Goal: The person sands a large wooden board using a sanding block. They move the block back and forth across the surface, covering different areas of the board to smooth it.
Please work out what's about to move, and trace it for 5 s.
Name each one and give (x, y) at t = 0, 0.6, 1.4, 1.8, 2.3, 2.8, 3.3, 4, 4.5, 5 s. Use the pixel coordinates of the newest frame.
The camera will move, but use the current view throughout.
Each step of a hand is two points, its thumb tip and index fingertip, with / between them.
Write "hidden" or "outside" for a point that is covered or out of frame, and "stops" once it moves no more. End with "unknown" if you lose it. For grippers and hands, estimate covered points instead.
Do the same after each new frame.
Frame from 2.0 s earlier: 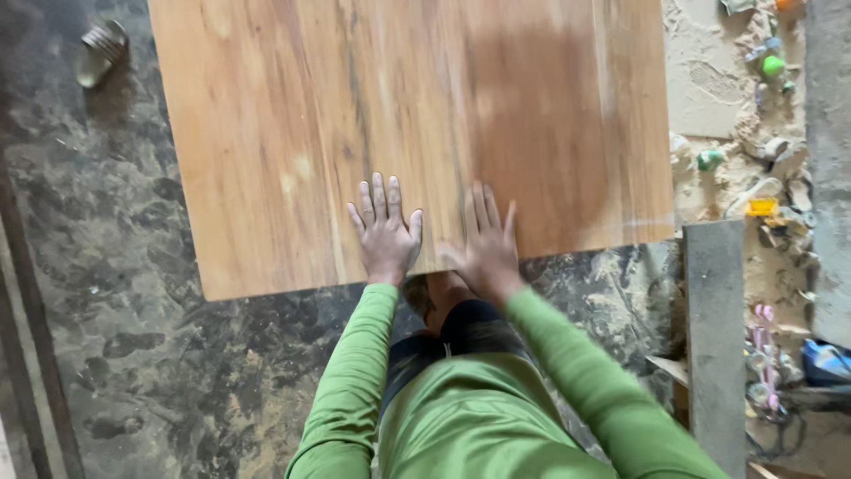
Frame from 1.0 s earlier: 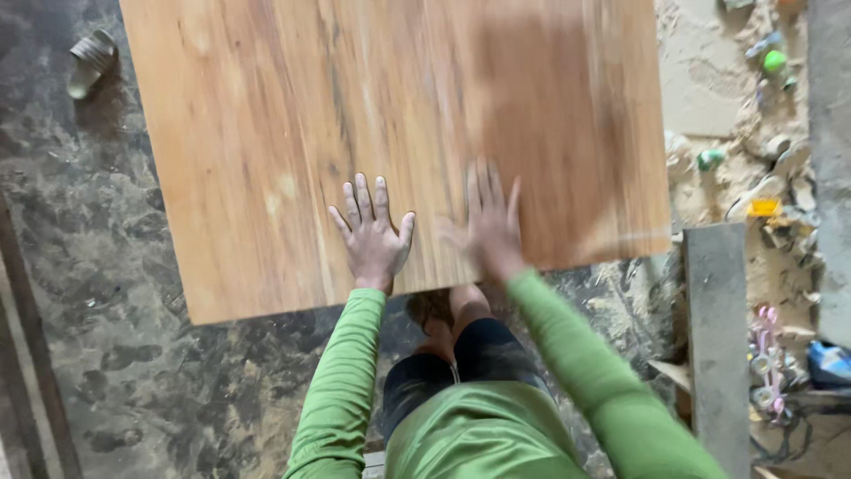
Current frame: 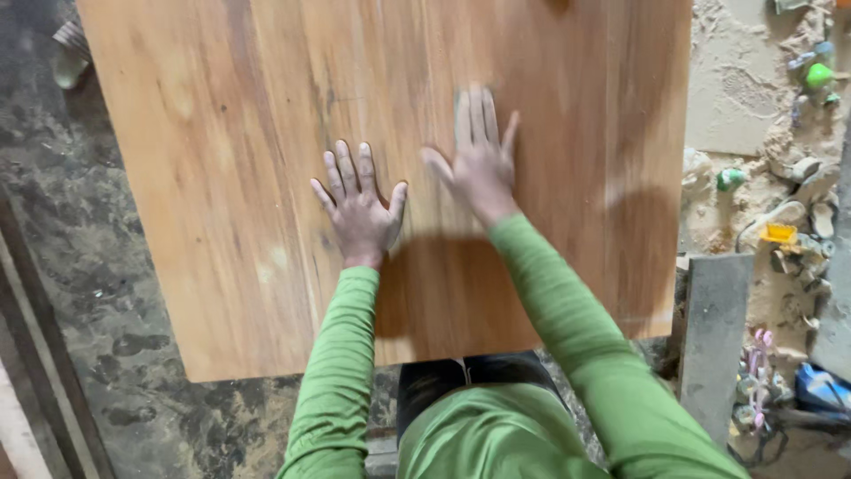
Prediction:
small folded green sandpaper pad: (468, 106) (467, 121) (462, 5) (476, 24) outside outside (521, 74) (527, 286) (544, 305) (558, 298)
left hand: (404, 185)/(361, 146) (404, 191)/(361, 151) (403, 189)/(362, 150) (404, 188)/(362, 150) (404, 187)/(363, 149) (404, 188)/(362, 149) (403, 188)/(362, 147) (443, 288)/(413, 254) (443, 296)/(413, 265) (501, 270)/(472, 230)
right hand: (425, 155)/(470, 99) (424, 159)/(465, 96) (413, 70)/(458, 10) (428, 83)/(473, 21) (430, 54)/outside (457, 41)/outside (466, 134)/(518, 76) (485, 327)/(529, 275) (499, 336)/(544, 289) (511, 330)/(555, 281)

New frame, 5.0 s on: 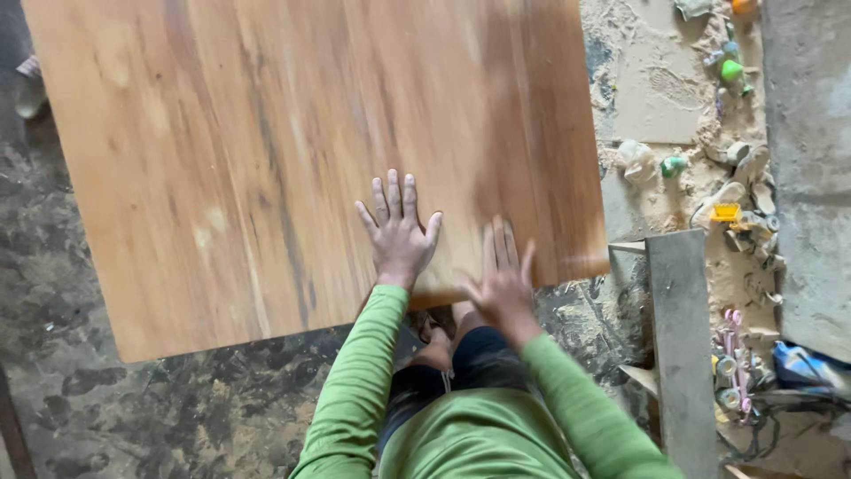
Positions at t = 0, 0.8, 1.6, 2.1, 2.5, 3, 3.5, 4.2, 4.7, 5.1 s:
small folded green sandpaper pad: (496, 236) (469, 101) (474, 130) (485, 152) (495, 179) (504, 130) (497, 61) outside outside outside
left hand: (440, 214)/(406, 173) (420, 99)/(386, 57) (421, 101)/(387, 61) (421, 100)/(387, 59) (423, 101)/(387, 59) (421, 98)/(387, 57) (418, 101)/(384, 63) stops
right hand: (455, 273)/(491, 218) (429, 162)/(466, 110) (434, 181)/(473, 131) (438, 195)/(479, 142) (448, 216)/(488, 162) (455, 170)/(495, 114) (452, 101)/(490, 39) (451, 27)/outside (449, 40)/outside (448, 34)/outside

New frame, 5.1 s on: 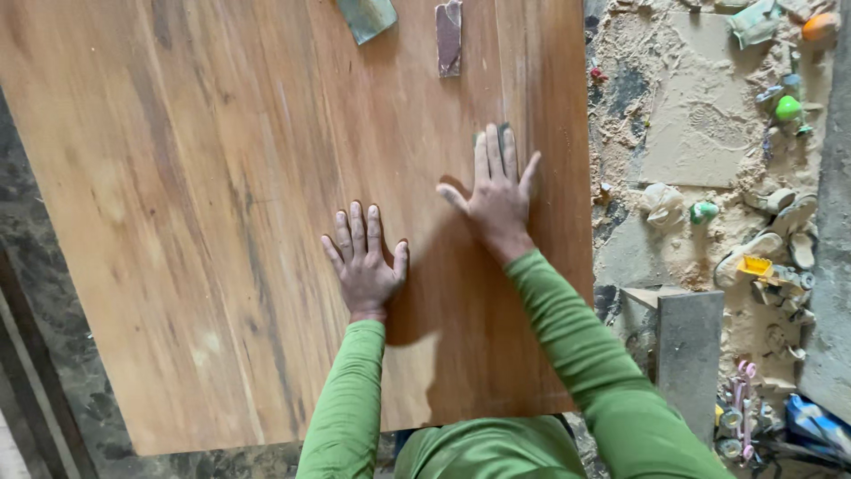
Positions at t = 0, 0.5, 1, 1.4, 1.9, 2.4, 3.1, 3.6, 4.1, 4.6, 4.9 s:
small folded green sandpaper pad: (493, 140) (476, 111) (468, 123) (469, 130) (478, 118) (484, 85) (510, 296) (532, 321) (553, 345) (572, 369) (570, 241)
left hand: (402, 242)/(370, 208) (402, 243)/(369, 208) (400, 243)/(368, 208) (403, 242)/(370, 207) (403, 242)/(370, 208) (401, 240)/(370, 205) (401, 248)/(367, 213) (453, 368)/(424, 334) (455, 378)/(426, 343) (466, 279)/(424, 246) (471, 250)/(427, 220)
right hand: (437, 181)/(485, 125) (426, 175)/(469, 115) (414, 182)/(462, 119) (415, 186)/(466, 122) (420, 171)/(472, 108) (431, 144)/(479, 86) (468, 329)/(510, 286) (498, 386)/(542, 349) (519, 426)/(563, 379) (526, 393)/(571, 347) (518, 301)/(558, 250)

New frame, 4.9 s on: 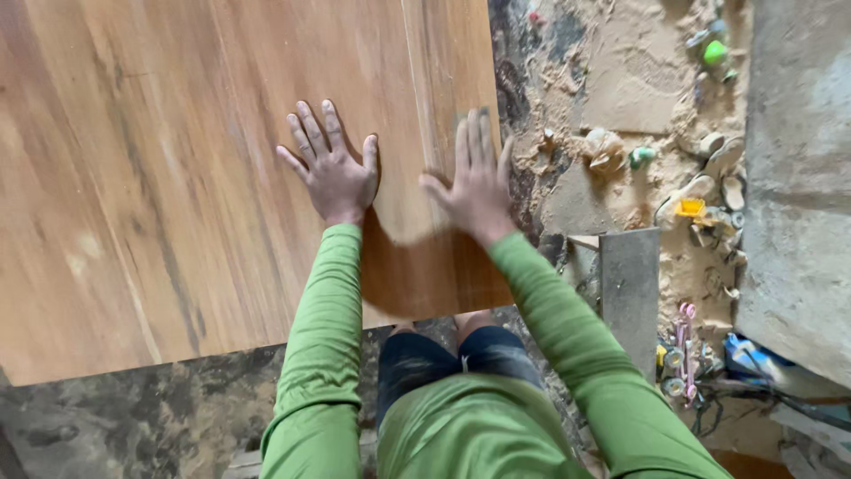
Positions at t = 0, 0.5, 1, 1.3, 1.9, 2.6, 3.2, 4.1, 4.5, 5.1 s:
small folded green sandpaper pad: (473, 125) (446, 128) (440, 161) (451, 41) (464, 116) (478, 196) (467, 269) (441, 245) outside (378, 46)
left hand: (372, 138)/(320, 102) (368, 147)/(322, 112) (366, 144)/(321, 109) (365, 141)/(321, 107) (362, 147)/(318, 111) (366, 140)/(322, 104) (406, 234)/(363, 204) (340, 143)/(285, 112) (294, 42)/(224, 8) (295, 45)/(223, 11)
right hand: (425, 195)/(464, 140) (413, 188)/(443, 129) (408, 220)/(429, 151) (408, 101)/(444, 33) (413, 67)/outside (433, 237)/(470, 172) (432, 307)/(461, 247) (415, 300)/(434, 231) (350, 3)/outside (372, 146)/(379, 70)

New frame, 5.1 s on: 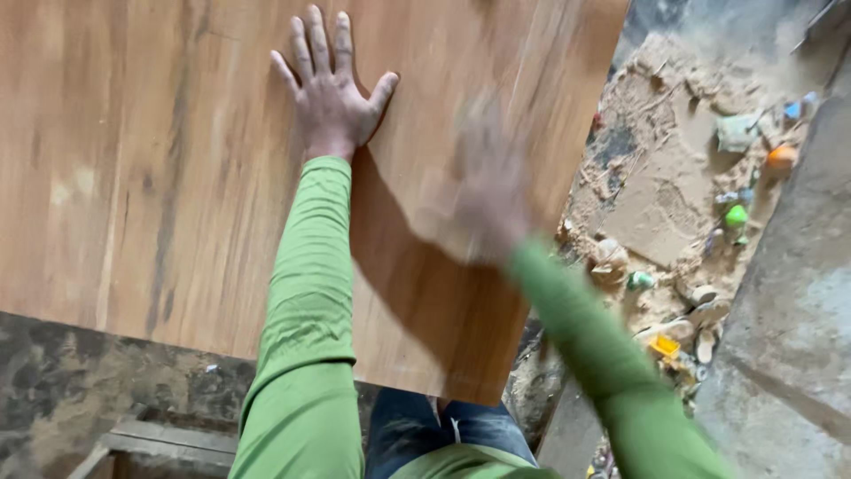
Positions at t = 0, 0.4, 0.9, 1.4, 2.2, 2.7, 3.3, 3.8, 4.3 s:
small folded green sandpaper pad: (479, 113) (477, 97) (451, 131) (456, 155) (563, 99) outside (580, 85) (605, 20) (573, 37)
left hand: (397, 73)/(341, 10) (394, 78)/(343, 19) (368, 180)/(334, 123) (349, 228)/(310, 177) (508, 144)/(486, 82) (508, 124)/(494, 69) stops
right hand: (428, 201)/(469, 134) (417, 193)/(461, 131) (381, 223)/(431, 159) (393, 210)/(451, 163) (514, 139)/(567, 84) (553, 34)/outside (533, 107)/(596, 41) (559, 50)/outside (532, 72)/outside

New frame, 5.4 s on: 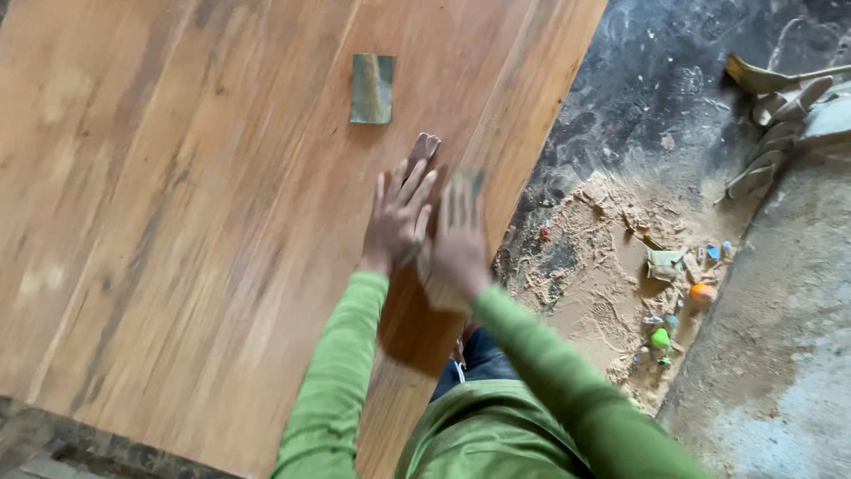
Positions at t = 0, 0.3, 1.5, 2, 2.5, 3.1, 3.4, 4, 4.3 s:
small folded green sandpaper pad: (467, 186) (503, 128) (489, 100) (495, 62) (492, 39) (449, 73) (471, 22) (458, 13) (377, 163)
maroon sandpaper strip: (420, 156) (349, 117) (336, 127) stops
curled grey-green sandpaper sheet: (372, 89) (341, 52) (325, 29) stops
left hand: (426, 212)/(426, 177) (395, 146)/(374, 111) (290, 157)/(244, 145) stops
right hand: (417, 237)/(452, 189) (443, 167)/(486, 128) (438, 142)/(475, 99) (436, 104)/(481, 62) (434, 76)/(480, 37) (394, 113)/(442, 70) (407, 91)/(446, 35) (406, 80)/(439, 28) (378, 241)/(370, 172)

